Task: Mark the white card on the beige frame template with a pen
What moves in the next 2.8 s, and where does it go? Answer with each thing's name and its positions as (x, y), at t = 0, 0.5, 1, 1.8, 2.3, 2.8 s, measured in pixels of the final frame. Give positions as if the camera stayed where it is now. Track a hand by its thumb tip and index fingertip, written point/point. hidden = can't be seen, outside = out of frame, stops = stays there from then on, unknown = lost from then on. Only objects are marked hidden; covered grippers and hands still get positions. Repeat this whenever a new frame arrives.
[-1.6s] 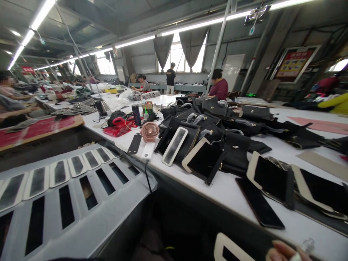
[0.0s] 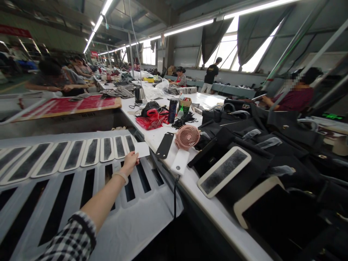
left hand: (139, 153)/(140, 153) (140, 156)/(140, 155) (135, 153)/(135, 155) (156, 140)/(154, 140) (163, 140)/(162, 139) (189, 199)/(187, 199)

